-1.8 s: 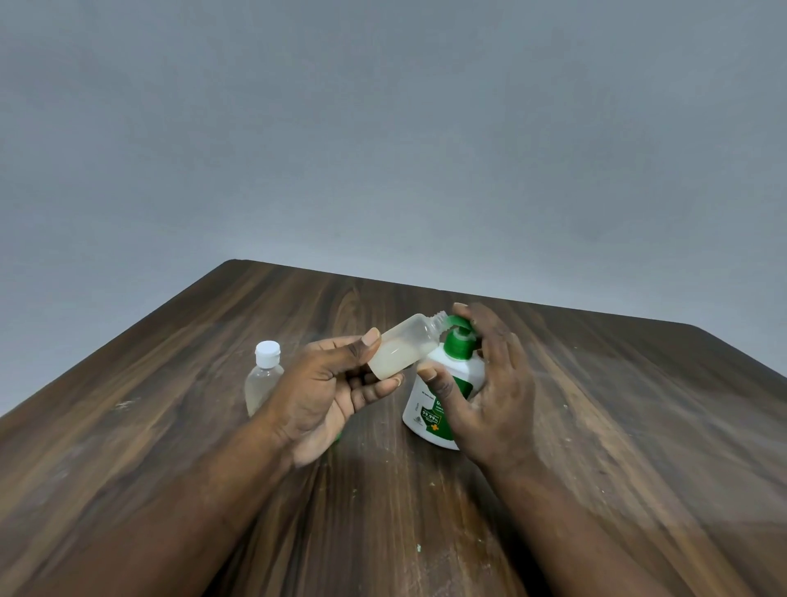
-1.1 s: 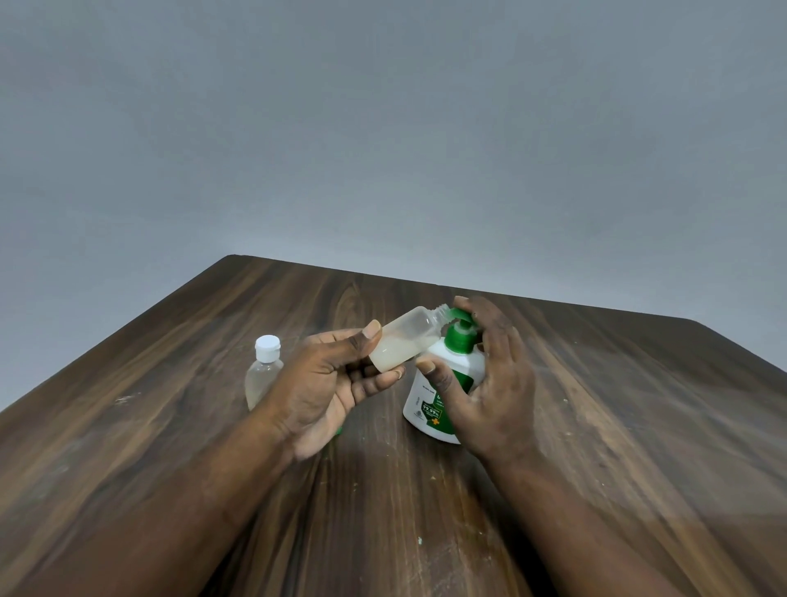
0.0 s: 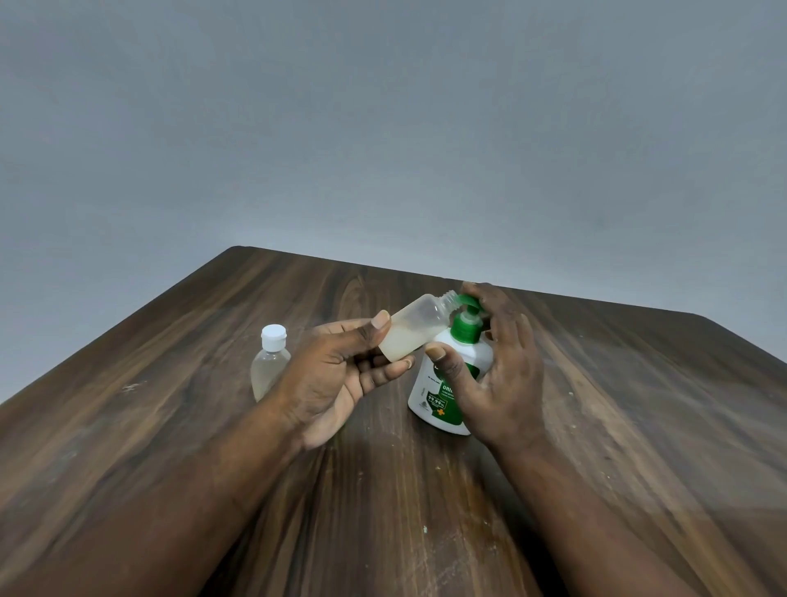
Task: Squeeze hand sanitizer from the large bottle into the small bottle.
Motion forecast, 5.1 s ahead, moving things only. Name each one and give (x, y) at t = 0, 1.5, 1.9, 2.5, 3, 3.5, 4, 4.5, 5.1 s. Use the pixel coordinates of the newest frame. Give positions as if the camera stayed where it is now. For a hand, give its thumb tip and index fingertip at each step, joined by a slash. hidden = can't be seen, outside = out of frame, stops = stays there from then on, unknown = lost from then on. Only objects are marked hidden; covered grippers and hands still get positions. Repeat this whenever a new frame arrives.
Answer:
left hand: (382, 316)/(403, 332) (382, 318)/(403, 332) (381, 317)/(403, 332) (381, 316)/(403, 329) (382, 318)/(402, 330) (380, 315)/(402, 329) (383, 317)/(405, 332) (382, 320)/(403, 328) (394, 330)/(415, 340)

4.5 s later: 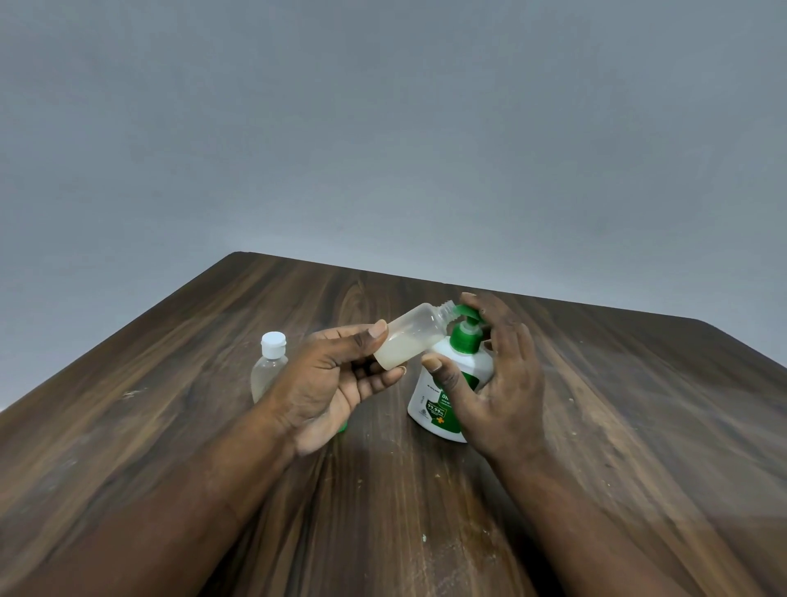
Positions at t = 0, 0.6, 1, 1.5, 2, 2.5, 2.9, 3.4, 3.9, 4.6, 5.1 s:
left hand: (381, 327)/(402, 335) (393, 337)/(414, 347) (390, 336)/(413, 345) (390, 337)/(415, 346) (388, 332)/(414, 343) (391, 338)/(415, 348) (388, 330)/(410, 341) (379, 329)/(399, 338) (385, 332)/(407, 343) stops
right hand: (436, 348)/(468, 301) (435, 345)/(467, 296) (432, 353)/(467, 301) (434, 347)/(467, 297) (429, 351)/(467, 298) (424, 362)/(467, 306) (435, 349)/(467, 297) (429, 357)/(467, 304) (432, 348)/(468, 299) stops

